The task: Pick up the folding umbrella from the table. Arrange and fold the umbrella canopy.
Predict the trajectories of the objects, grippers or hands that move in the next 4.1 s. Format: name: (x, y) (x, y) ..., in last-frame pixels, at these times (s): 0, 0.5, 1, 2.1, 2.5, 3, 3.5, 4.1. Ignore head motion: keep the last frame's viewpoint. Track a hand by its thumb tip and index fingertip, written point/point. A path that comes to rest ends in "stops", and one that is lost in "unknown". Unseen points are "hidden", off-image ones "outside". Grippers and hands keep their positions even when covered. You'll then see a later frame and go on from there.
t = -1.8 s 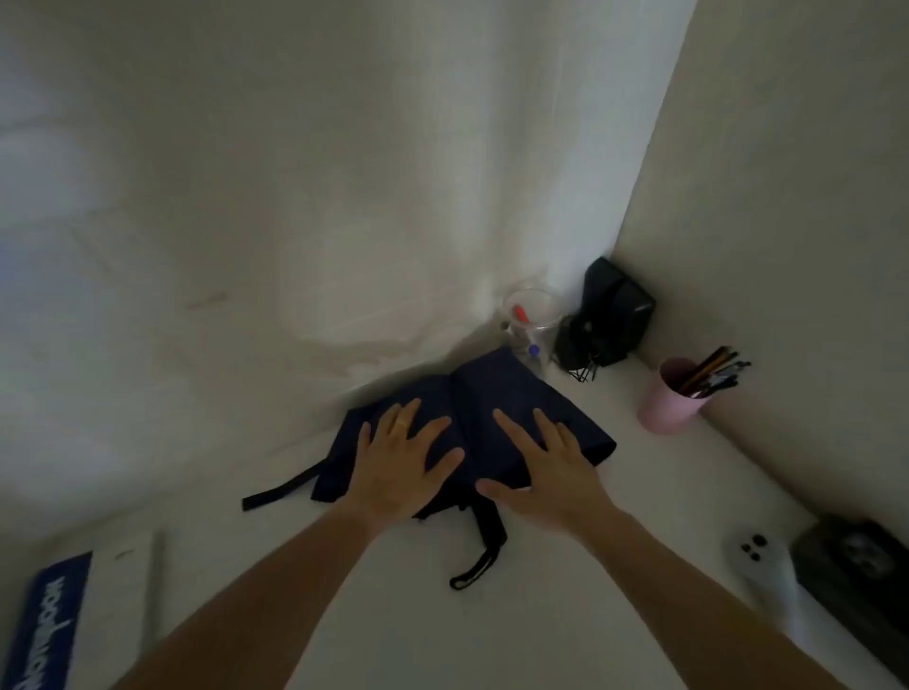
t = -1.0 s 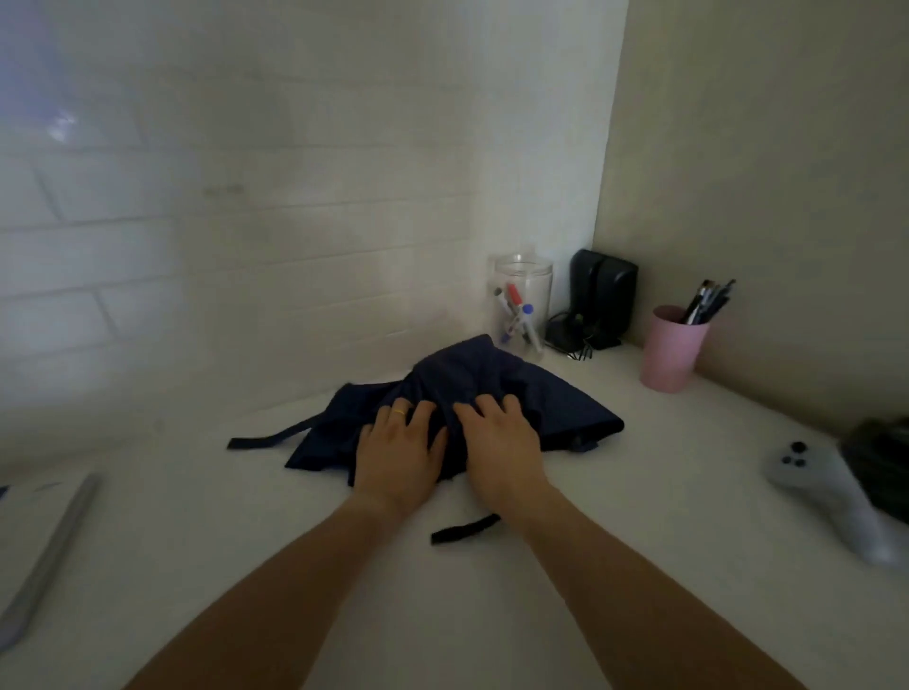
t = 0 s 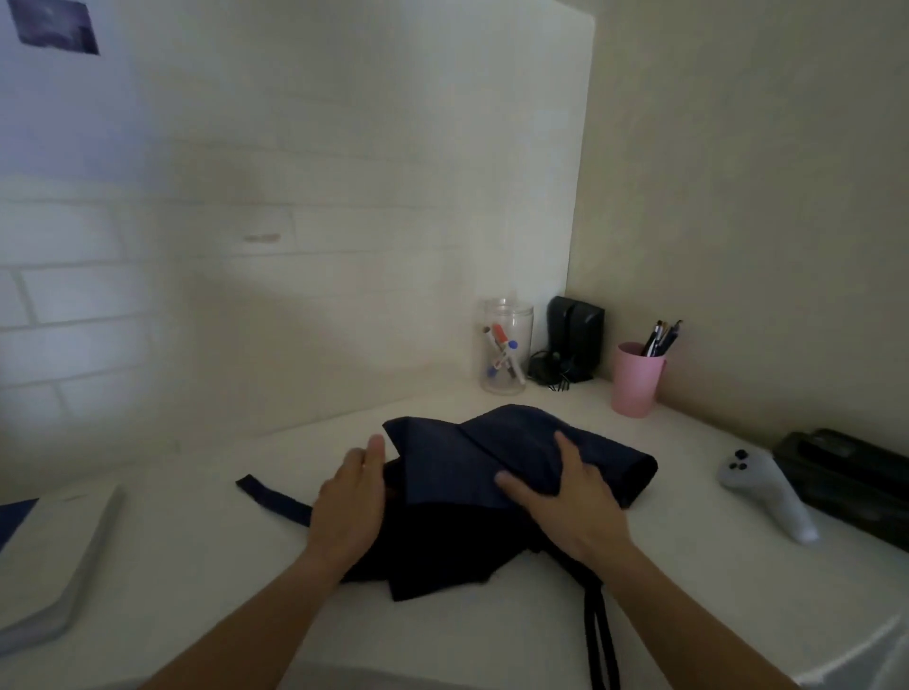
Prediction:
navy folding umbrella: (469, 491) (435, 484) (448, 483) (513, 465) (509, 289) (619, 281) (585, 287) (631, 272)
left hand: (374, 438)/(381, 462) (398, 457)/(395, 453) (396, 468)/(409, 447) (389, 361)/(384, 372) (334, 301)/(361, 312) (346, 281)/(370, 296) (367, 246)/(383, 256) (540, 114)/(456, 171)
right hand: (503, 473)/(555, 433) (502, 488)/(538, 439) (546, 496)/(556, 465) (544, 338)/(552, 319) (622, 359)/(604, 344) (624, 386)/(618, 419) (599, 401)/(620, 425) (604, 394)/(595, 393)

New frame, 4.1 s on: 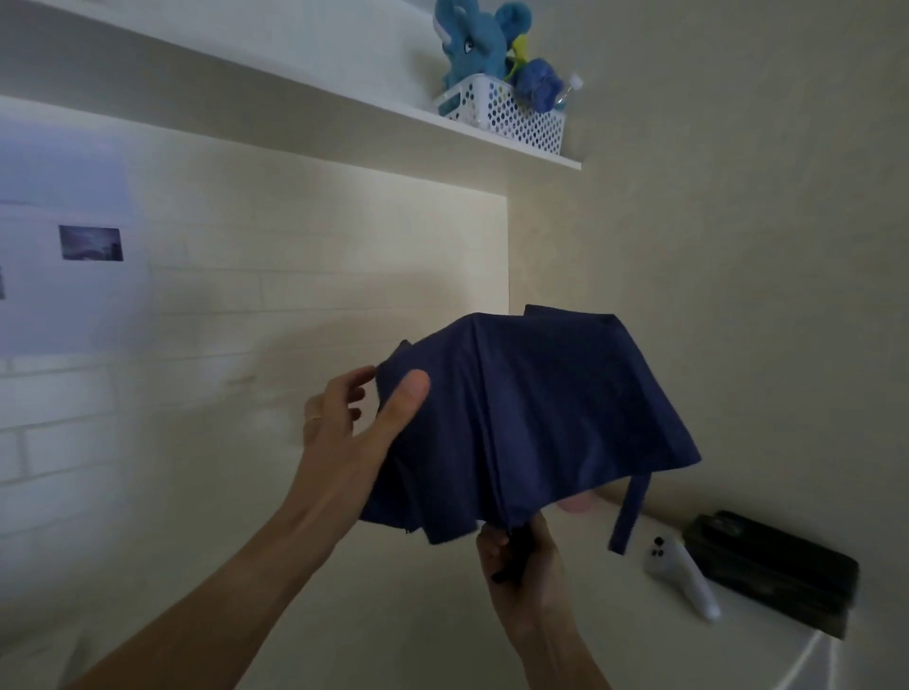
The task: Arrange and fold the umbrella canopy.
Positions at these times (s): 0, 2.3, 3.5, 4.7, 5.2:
navy folding umbrella: (511, 420) (520, 368) (497, 375) (481, 422) (456, 407)
left hand: (412, 379)/(387, 365) (513, 369)/(512, 400) (430, 344)/(424, 348) (394, 414)/(392, 434) (391, 399)/(398, 418)
right hand: (520, 503)/(511, 504) (437, 362)/(444, 353) (572, 497)/(528, 456) (593, 508)/(549, 485) unknown

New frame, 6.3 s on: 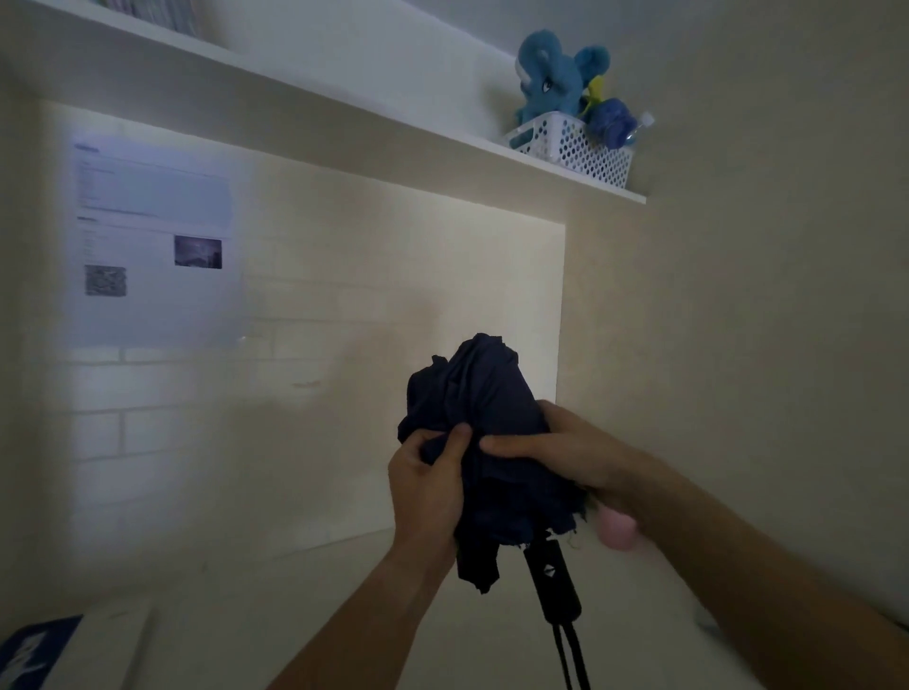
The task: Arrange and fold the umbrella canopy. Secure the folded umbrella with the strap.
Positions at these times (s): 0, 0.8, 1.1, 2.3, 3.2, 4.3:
navy folding umbrella: (497, 448) (532, 477) (542, 481) (523, 458) (503, 416) (519, 411)
left hand: (463, 430)/(466, 442) (474, 502)/(465, 543) (520, 419)/(498, 349) (499, 482)/(456, 445) (496, 378)/(461, 413) (548, 411)/(508, 431)
right hand: (479, 441)/(494, 425) (537, 476)/(529, 447) (550, 498)/(525, 449) (562, 368)/(584, 373) (578, 416)/(577, 438) (537, 428)/(513, 441)

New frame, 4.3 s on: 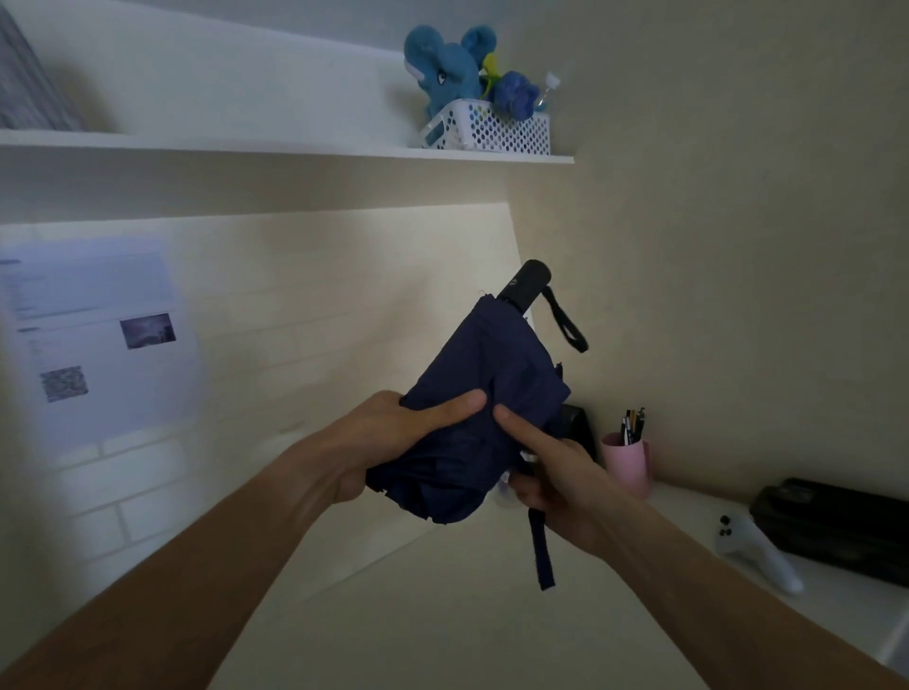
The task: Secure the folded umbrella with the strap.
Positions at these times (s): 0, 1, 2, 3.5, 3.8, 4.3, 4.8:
navy folding umbrella: (473, 405) (475, 420) (471, 408) (459, 437) (473, 457) (480, 442) (448, 421)
left hand: (490, 401)/(470, 426) (465, 462)/(452, 448) (476, 473)/(486, 449) (443, 477)/(407, 432) (450, 493)/(411, 458) (418, 454)/(418, 434) (431, 478)/(403, 457)
right hand: (490, 418)/(482, 433) (493, 428)/(504, 434) (497, 395)/(520, 420) (482, 438)/(469, 322) (495, 504)/(469, 439) (506, 494)/(503, 453) (543, 406)/(514, 333)

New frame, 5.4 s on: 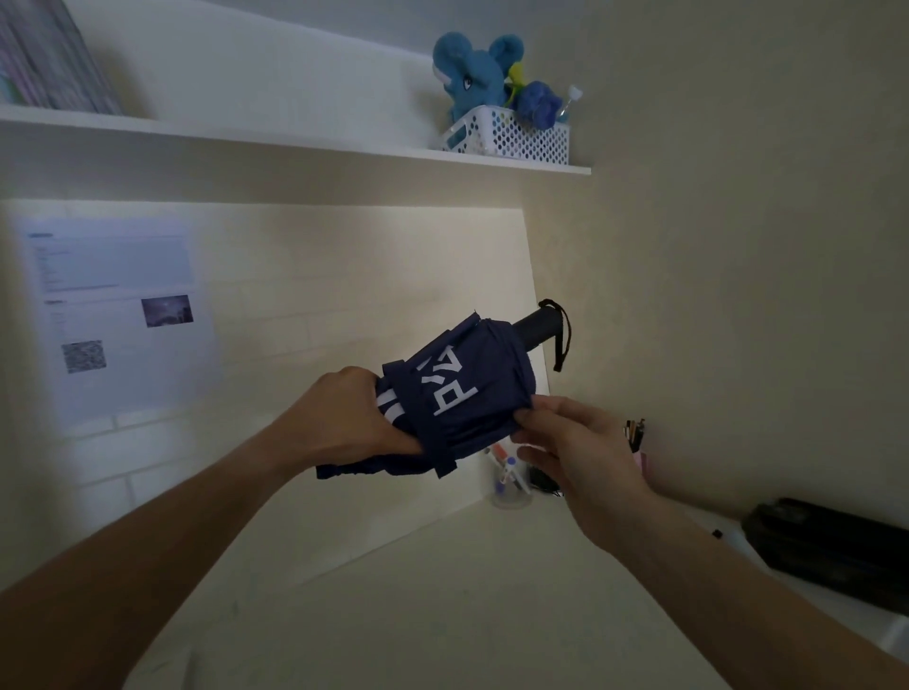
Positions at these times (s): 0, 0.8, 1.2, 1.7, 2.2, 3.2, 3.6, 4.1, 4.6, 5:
navy folding umbrella: (447, 398) (458, 401) (453, 412) (446, 420) (476, 468) (477, 469) (497, 462) (493, 468) (485, 448) (458, 441)
left hand: (425, 442)/(384, 438) (461, 436)/(400, 441) (466, 461)/(407, 450) (447, 484)/(395, 481) (429, 453)/(414, 420) (423, 507)/(408, 495) (425, 432)/(429, 436) (434, 478)/(418, 471) (400, 500)/(398, 474) (424, 478)/(396, 481)
right hand: (522, 417)/(517, 409) (535, 412)/(511, 401) (518, 410)/(495, 405) (565, 404)/(571, 432) (473, 490)/(459, 415) (525, 462)/(519, 451) (521, 503)/(535, 486) (529, 513)/(543, 496) (475, 500)/(486, 511) (493, 533)/(494, 548)

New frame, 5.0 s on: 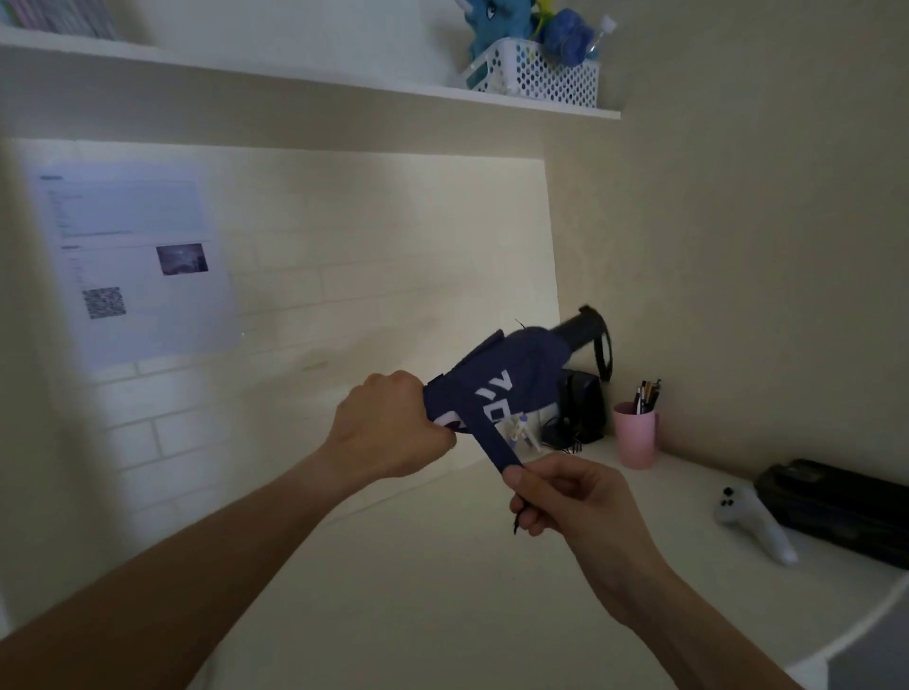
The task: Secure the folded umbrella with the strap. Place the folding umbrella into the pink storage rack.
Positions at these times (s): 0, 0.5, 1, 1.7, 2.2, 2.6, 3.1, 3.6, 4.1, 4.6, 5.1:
navy folding umbrella: (476, 388) (499, 411) (493, 415) (484, 424) (448, 426) (424, 433) (420, 444) (493, 452) (549, 559) (529, 523) (543, 516)
left hand: (441, 425)/(413, 427) (505, 489)/(482, 494) (521, 408)/(500, 368) (513, 360)/(492, 370) (455, 468)/(442, 402) (431, 471)/(427, 395) (424, 485)/(443, 395) (519, 441)/(532, 460) (497, 524)/(515, 492) (488, 546)/(486, 527) (492, 541)/(492, 515)
right hand: (510, 477)/(510, 491) (504, 437)/(531, 452) (493, 451)/(499, 443) (512, 432)/(519, 407) (509, 470)/(505, 458) (507, 480)/(507, 468) (497, 473)/(505, 464) (510, 454)/(484, 498) (522, 572)/(514, 524) (534, 538)/(532, 513) (555, 549)/(550, 522)

